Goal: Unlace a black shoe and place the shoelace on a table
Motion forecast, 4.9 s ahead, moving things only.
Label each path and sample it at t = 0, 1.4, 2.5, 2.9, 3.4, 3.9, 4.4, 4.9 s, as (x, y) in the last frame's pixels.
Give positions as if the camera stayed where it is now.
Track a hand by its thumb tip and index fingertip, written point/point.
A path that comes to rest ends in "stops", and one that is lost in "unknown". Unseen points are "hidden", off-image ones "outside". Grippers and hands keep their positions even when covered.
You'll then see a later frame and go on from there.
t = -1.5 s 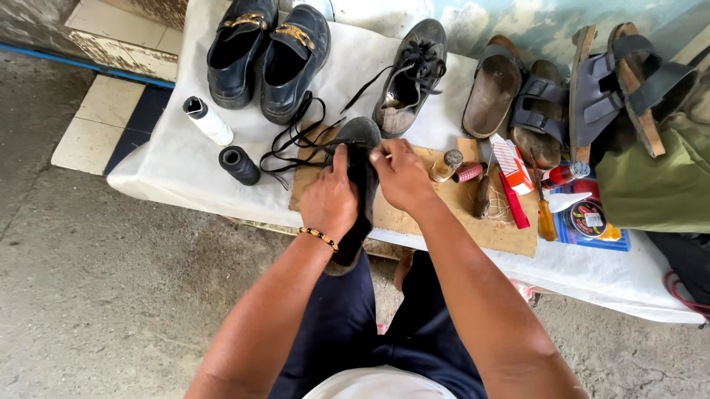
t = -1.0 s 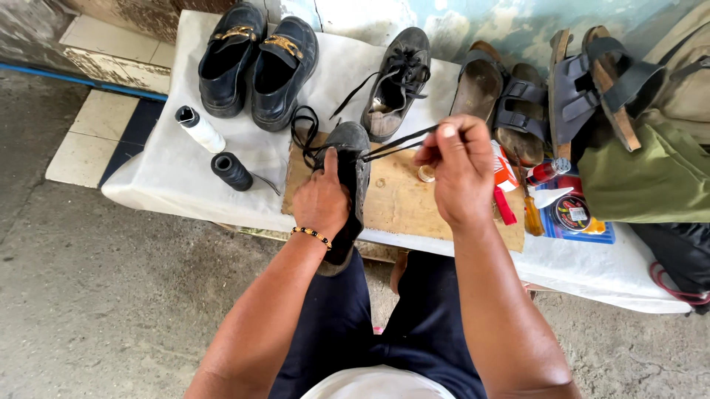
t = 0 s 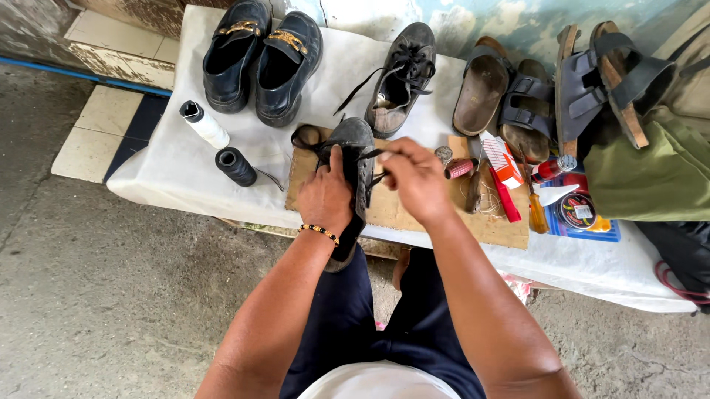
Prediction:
black shoelace: (361, 155) (373, 214) (366, 219) (373, 230) (369, 207) (376, 201) (418, 150) (359, 180)
left hand: (342, 178)/(334, 145) (343, 179)/(335, 148) (341, 182)/(334, 148) (335, 184)/(330, 150) (329, 172)/(324, 169) (332, 174)/(328, 166) (434, 226)/(413, 172) (329, 125)/(336, 145)
right hand: (382, 162)/(376, 163) (414, 227)/(400, 226) (364, 195)/(369, 198) (390, 246)/(393, 251) (345, 164)/(362, 165) (372, 171)/(371, 177) (442, 121)/(431, 131) (408, 195)/(420, 198)

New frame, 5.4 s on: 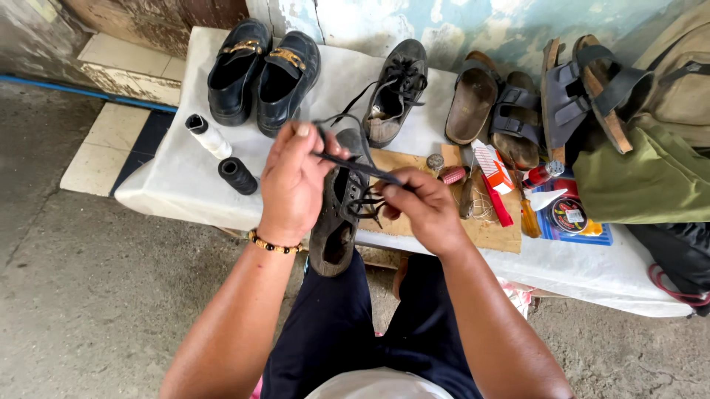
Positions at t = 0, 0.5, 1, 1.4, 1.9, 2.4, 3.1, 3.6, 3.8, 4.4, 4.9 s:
black canvas sneaker: (338, 205) (338, 205) (338, 205) (338, 205) (338, 205) (338, 205) (338, 205) (343, 200) (340, 202) (332, 183) (329, 164)
black shoelace: (361, 175) (390, 179) (353, 31) (331, 38) (337, 97) (339, 97) (344, 104) (348, 109) (349, 107) (334, 91) (334, 91)
left hand: (308, 129)/(320, 145) (392, 194)/(407, 164) outside/(336, 42) (310, 11)/(320, 21) (330, 61)/(328, 65) (334, 95)/(331, 106) (342, 90)/(348, 86) (338, 93)/(337, 94) (339, 94)/(346, 85) (370, 94)/(368, 88) (379, 106)/(369, 97)
right hand: (381, 193)/(380, 195) (407, 175)/(406, 182) (397, 214)/(393, 200) (376, 265)/(371, 262) (376, 276)/(367, 271) (376, 273)/(368, 269) (378, 273)/(371, 270) (344, 228)/(370, 195) (347, 225)/(362, 184) (354, 180)/(354, 156) (424, 172)/(451, 137)

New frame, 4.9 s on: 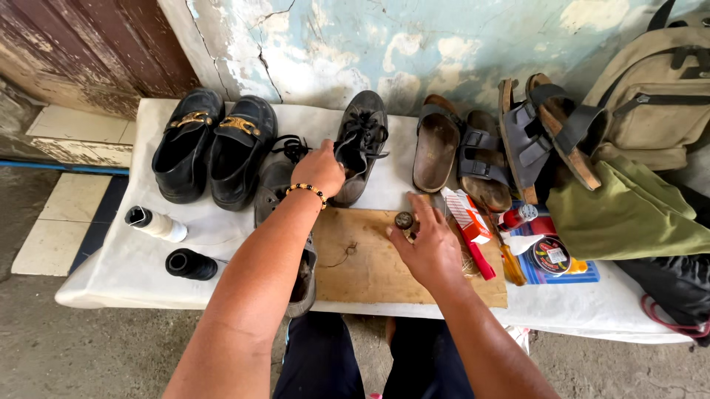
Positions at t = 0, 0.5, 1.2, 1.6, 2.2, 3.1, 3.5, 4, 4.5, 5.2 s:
black canvas sneaker: (358, 146) (359, 147) (355, 147) (343, 112) (365, 259) (361, 274) stops
black shoelace: (364, 132) (364, 132) (364, 132) (340, 94) (365, 246) (363, 264) (362, 264) (371, 279) (373, 264) (360, 264)
small glass bottle: (403, 225) (403, 195) (400, 184) stops
left hand: (340, 163)/(330, 153) (337, 166)/(331, 157) (329, 156)/(326, 151) (314, 137)/(311, 127) (344, 308)/(344, 294) (356, 319)/(352, 294) (344, 304)/(341, 284) (340, 303)/(340, 285) (370, 297)/(371, 293) (322, 260)/(318, 262)
right hand: (393, 230)/(415, 191) (395, 198)/(402, 176) (398, 190)/(410, 154) (412, 223)/(425, 185) (377, 308)/(397, 270) (368, 314)/(373, 294) (355, 300)/(356, 291) (450, 312)/(438, 320) (377, 306)/(395, 279) (391, 297)/(399, 292)

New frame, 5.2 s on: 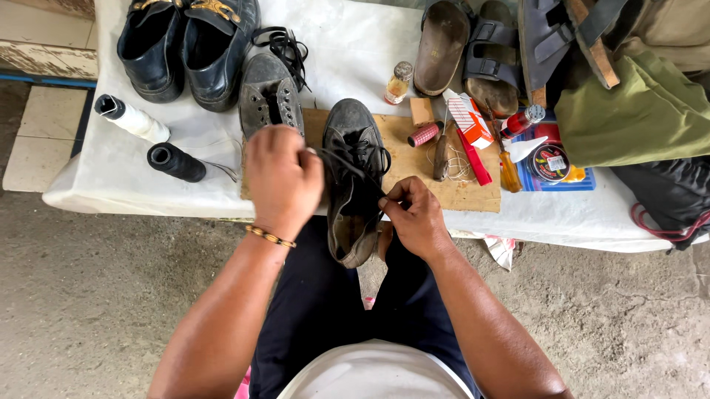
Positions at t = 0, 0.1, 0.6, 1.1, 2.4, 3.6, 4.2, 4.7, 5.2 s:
black shoelace: (353, 162) (354, 159) (371, 161) (352, 164) (368, 163) (354, 161) (351, 158) (362, 163) (363, 160)
left hand: (314, 160)/(309, 160) (302, 158)/(297, 149) (360, 184)/(361, 179) (314, 163)/(313, 137) (365, 186)/(367, 171) (328, 202)/(322, 182) (330, 202)/(326, 180) (332, 203)/(328, 179) (347, 186)/(352, 179)
right hand: (384, 201)/(392, 197) (384, 201)/(392, 198) (381, 201)/(390, 197) (385, 199)/(390, 197) (384, 201)/(389, 197) (380, 181)/(385, 179) (372, 190)/(369, 167) (399, 175)/(404, 174) (370, 197)/(385, 190)

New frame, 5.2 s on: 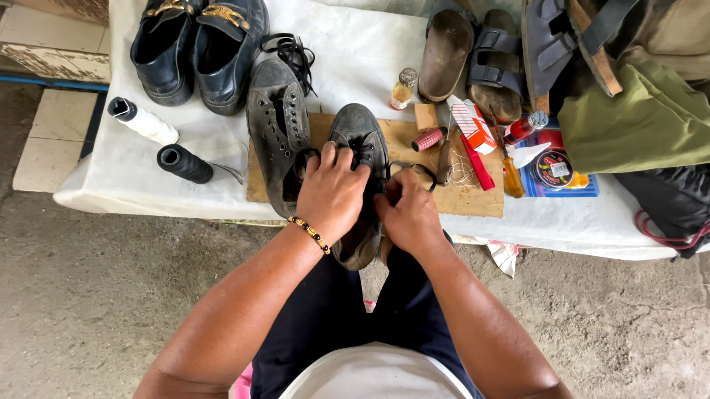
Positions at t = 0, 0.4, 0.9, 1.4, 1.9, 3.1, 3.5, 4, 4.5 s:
black shoelace: (368, 162) (350, 157) (380, 169) (355, 156) (371, 161) (362, 157) (347, 158) (361, 161) (359, 159)
left hand: (352, 187)/(357, 180) (330, 139)/(325, 146) (376, 188)/(381, 165) (347, 136)/(341, 131) (371, 173)/(369, 173) (369, 203)/(343, 187) (341, 195)/(329, 197) stops
right hand: (374, 198)/(390, 191) (386, 194)/(392, 192) (383, 193)/(394, 189) (384, 197)/(390, 195) (389, 194)/(394, 188) (379, 190)/(384, 175) (359, 184)/(363, 168) (384, 179)/(378, 144) (382, 155)/(392, 150)

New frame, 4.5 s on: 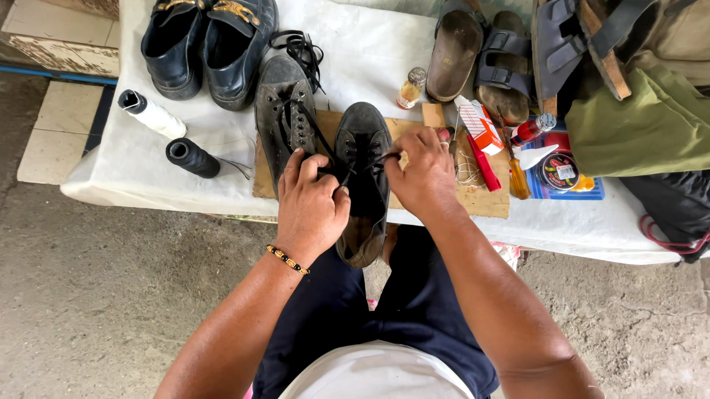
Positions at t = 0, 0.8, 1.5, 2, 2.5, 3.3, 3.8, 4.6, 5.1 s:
black shoelace: (365, 160) (355, 156) (355, 152) (362, 156) (373, 154) (366, 155) (378, 155) (381, 152) (379, 160)
left hand: (342, 192)/(334, 195) (340, 192)/(331, 192) (340, 191)/(332, 193) (340, 192)/(331, 193) (338, 193)/(331, 193) (339, 190)/(331, 193) (339, 190)/(329, 195) (337, 192)/(327, 196) (365, 172)/(361, 160)
right hand: (388, 156)/(398, 150) (359, 186)/(361, 170) (358, 188)/(361, 171) (379, 169)/(394, 161) (416, 148)/(421, 147) (383, 171)/(392, 145) (426, 150)/(429, 148) (412, 145)/(422, 143) (360, 200)/(381, 145)

